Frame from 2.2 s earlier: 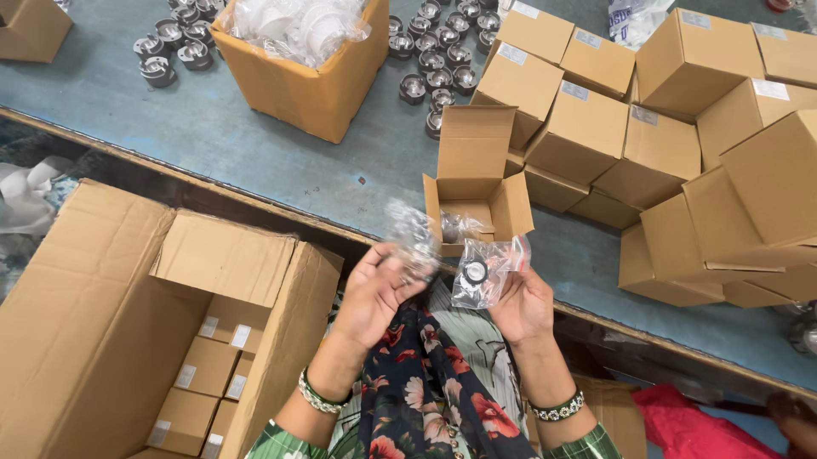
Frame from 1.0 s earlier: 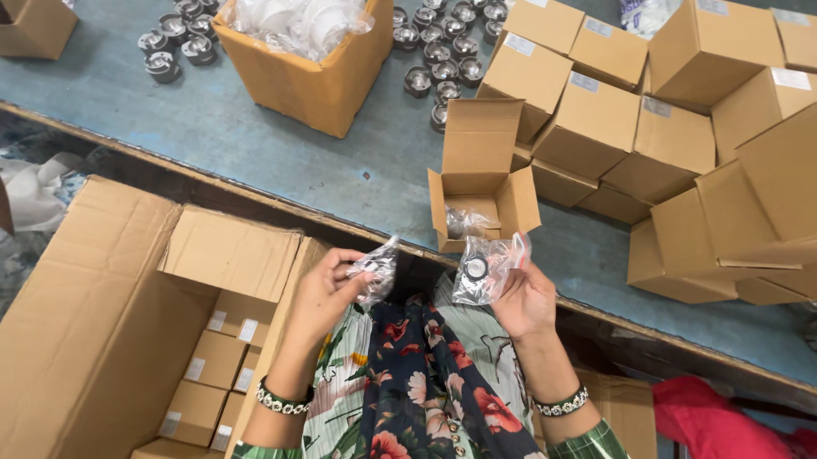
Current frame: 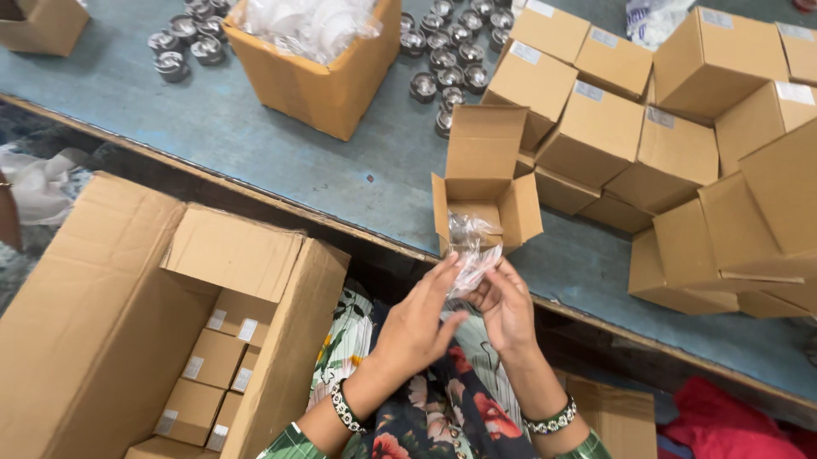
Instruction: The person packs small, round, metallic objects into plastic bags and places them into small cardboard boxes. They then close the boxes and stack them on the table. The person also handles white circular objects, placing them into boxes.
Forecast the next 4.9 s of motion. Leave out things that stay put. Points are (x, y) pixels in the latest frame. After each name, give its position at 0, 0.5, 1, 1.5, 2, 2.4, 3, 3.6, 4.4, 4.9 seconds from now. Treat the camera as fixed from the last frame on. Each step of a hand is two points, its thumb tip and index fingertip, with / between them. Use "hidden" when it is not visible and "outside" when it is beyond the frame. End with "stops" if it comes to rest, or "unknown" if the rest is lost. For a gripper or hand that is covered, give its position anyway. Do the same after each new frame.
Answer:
clear plastic bag with small metal parts: (462, 270) (344, 135) (324, 34) hidden hidden hidden hidden hidden hidden hidden
clear zip bag with black ring: (477, 270) (353, 136) (339, 41) (341, 35) hidden hidden hidden hidden hidden hidden
crumpled clear plastic bag: (470, 228) (470, 228) (470, 228) (470, 228) (470, 228) (470, 228) (470, 228) (495, 219) (447, 308) (425, 280)
small round metal piston: hidden hidden hidden hidden hidden hidden hidden hidden (446, 310) (431, 281)
left hand: (462, 312)/(455, 263) (341, 158)/(340, 125) (301, 30)/(322, 21) (312, 29)/(320, 18) (329, 53)/(330, 44) (366, 72)/(330, 60) (419, 133)/(419, 122) (474, 226)/(481, 206) (466, 330)/(460, 289) (402, 277)/(402, 280)
right hand: (490, 268)/(477, 258) (536, 244)/(530, 230) (545, 243)/(548, 233) (539, 243)/(543, 233) (535, 244)/(539, 234) (534, 244)/(538, 234) (532, 250)/(536, 242) (519, 259)/(530, 240) (478, 299)/(438, 293) (467, 287)/(453, 279)

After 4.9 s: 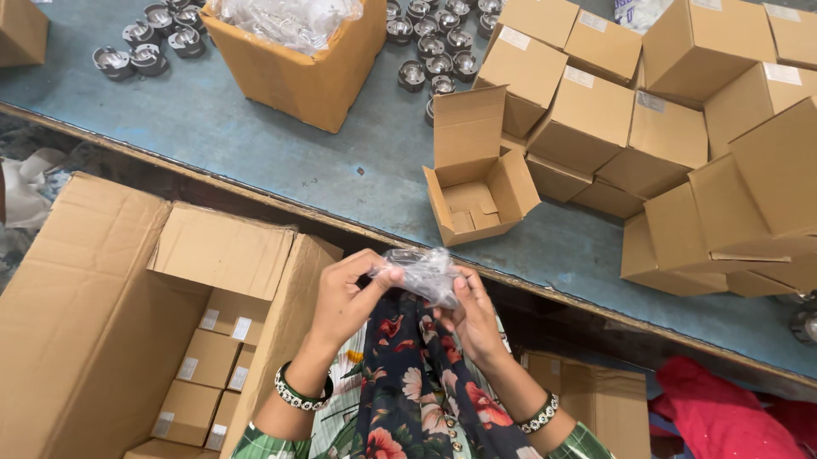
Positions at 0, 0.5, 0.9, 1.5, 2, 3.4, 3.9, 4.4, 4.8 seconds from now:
crumpled clear plastic bag: (420, 274) (436, 301) (428, 296) (432, 290) (450, 283) (493, 281) (546, 262) (537, 258) (552, 254)
small round metal piston: (426, 274) (439, 293) (429, 286) (429, 280) (425, 296) (403, 264) (405, 263) (400, 149) (402, 135)
left hand: (398, 272)/(398, 274) (418, 303)/(434, 267) (432, 300)/(425, 273) (431, 283)/(424, 264) (439, 305)/(442, 256) (423, 286)/(398, 243) (427, 287)/(402, 244) (412, 161)/(392, 123) (404, 183)/(390, 159)
right hand: (463, 279)/(448, 272) (472, 274)/(447, 255) (461, 283)/(439, 265) (466, 279)/(443, 261) (474, 268)/(450, 266) (517, 255)/(509, 258) (585, 236)/(575, 245) (564, 222)/(558, 231) (591, 226)/(581, 236)

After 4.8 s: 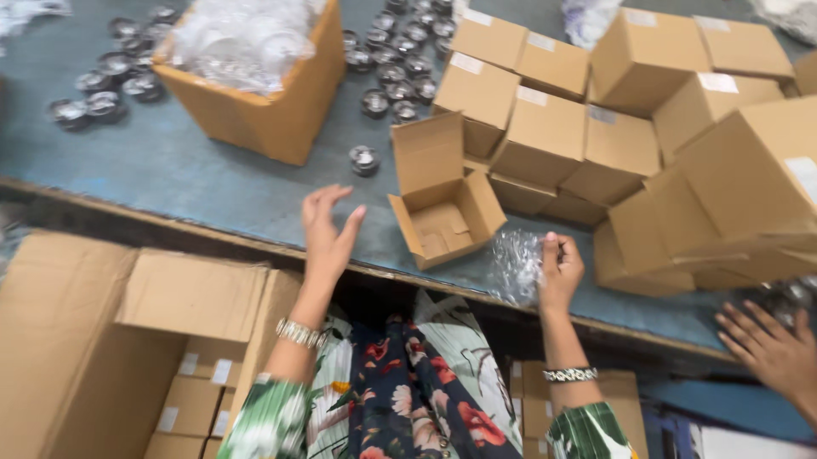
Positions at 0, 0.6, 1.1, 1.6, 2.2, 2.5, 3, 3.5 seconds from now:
small cardboard box with white label: (443, 204) (443, 204) (443, 204) (432, 218) (434, 237) (429, 238) (429, 238) (436, 240)
crumpled clear plastic bag: (517, 266) (429, 238) (435, 240) (435, 240) hidden hidden hidden hidden
left hand: (364, 213)/(347, 191) (341, 289)/(336, 275) (346, 248)/(353, 238) (407, 211)/(403, 188) (422, 269)/(417, 235) (416, 272)/(422, 254) (418, 280)/(426, 263) (426, 285)/(411, 211)
right hand: (551, 236)/(543, 246) (421, 236)/(419, 230) (514, 206)/(508, 203) (453, 220)/(456, 193) (458, 221)/(453, 196) (468, 238)/(450, 200) (453, 254)/(446, 216) (482, 248)/(474, 207)

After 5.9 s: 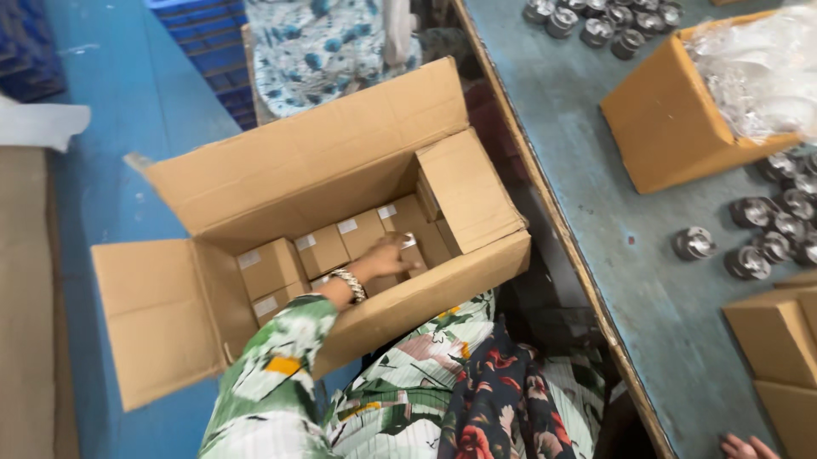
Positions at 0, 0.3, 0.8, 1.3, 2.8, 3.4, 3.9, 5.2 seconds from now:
small cardboard box with white label: (408, 259) (429, 245) (429, 245) (427, 232) (767, 424) (779, 429) (771, 430) (669, 378)
left hand: (419, 267)/(410, 237) (430, 274)/(418, 224) (422, 263)/(430, 229) (414, 263)/(416, 202) (687, 415)/(755, 420) (719, 434)/(744, 424) (691, 424)/(722, 411) (688, 383)/(703, 367)
right hand: (754, 427)/(755, 424) (738, 420)/(742, 424) (742, 454)/(748, 453) outside (691, 423)/(811, 391) (696, 429)/(812, 397) (697, 431)/(809, 393) (666, 400)/(758, 363)

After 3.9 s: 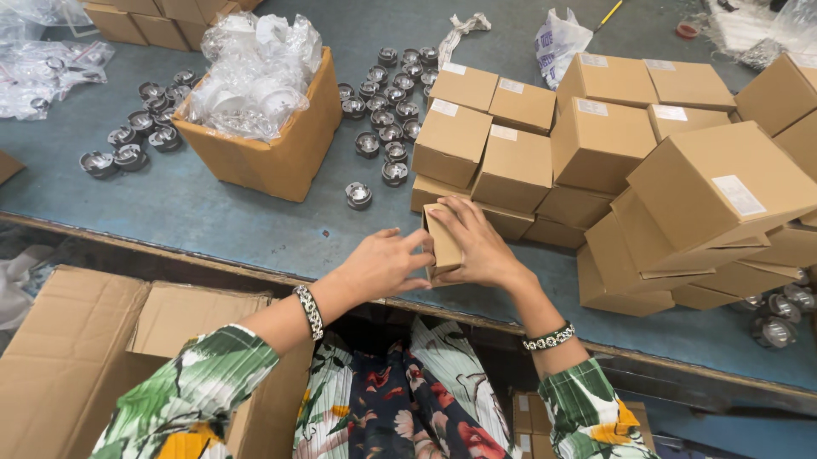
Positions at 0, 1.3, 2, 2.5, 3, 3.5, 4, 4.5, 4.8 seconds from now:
small cardboard box with white label: (446, 244) (394, 279) (406, 261) (418, 248) (408, 253) (410, 251) stops
left hand: (426, 287)/(425, 263) (402, 270)/(399, 252) (386, 207)/(384, 198) (420, 286)/(411, 268) (374, 263)/(376, 259) (402, 288)/(379, 244) (411, 293)/(381, 238) (411, 298)/(382, 240) (409, 300)/(381, 242)
right hand: (438, 283)/(430, 210) (407, 292)/(409, 221) (426, 307)/(423, 252) (431, 290)/(430, 247) (412, 268)/(439, 238) (421, 247)/(441, 231) (468, 243)/(461, 231) (453, 244)/(445, 232) (434, 267)/(408, 255)

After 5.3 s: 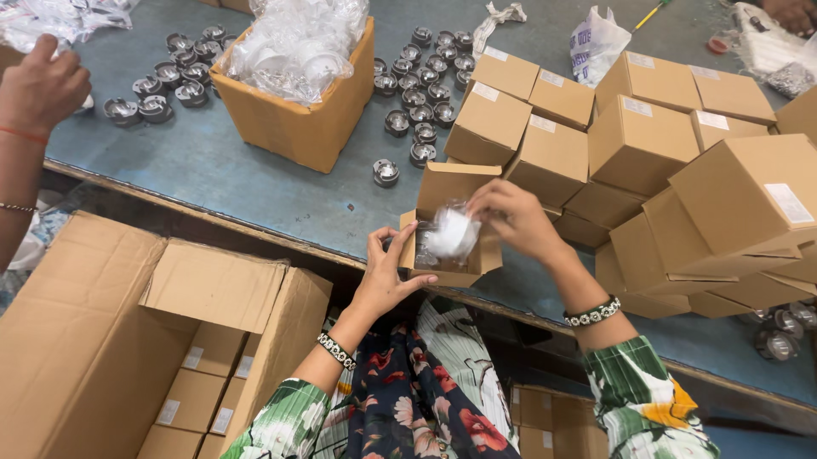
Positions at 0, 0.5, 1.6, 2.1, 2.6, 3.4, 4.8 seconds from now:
white round part in clear plastic bag: (448, 235) (448, 226) (434, 222) (435, 223) (428, 202) outside hidden
left hand: (434, 283)/(414, 224) (452, 263)/(417, 188) (445, 226)/(440, 202) (441, 227)/(435, 201) (411, 212)/(414, 190) outside (425, 236)/(427, 215)
right hand: (481, 218)/(474, 216) (468, 209)/(469, 207) (455, 211)/(447, 203) (445, 225)/(442, 208) (465, 222)/(468, 190) (503, 257)/(507, 242) (530, 243)/(530, 237)

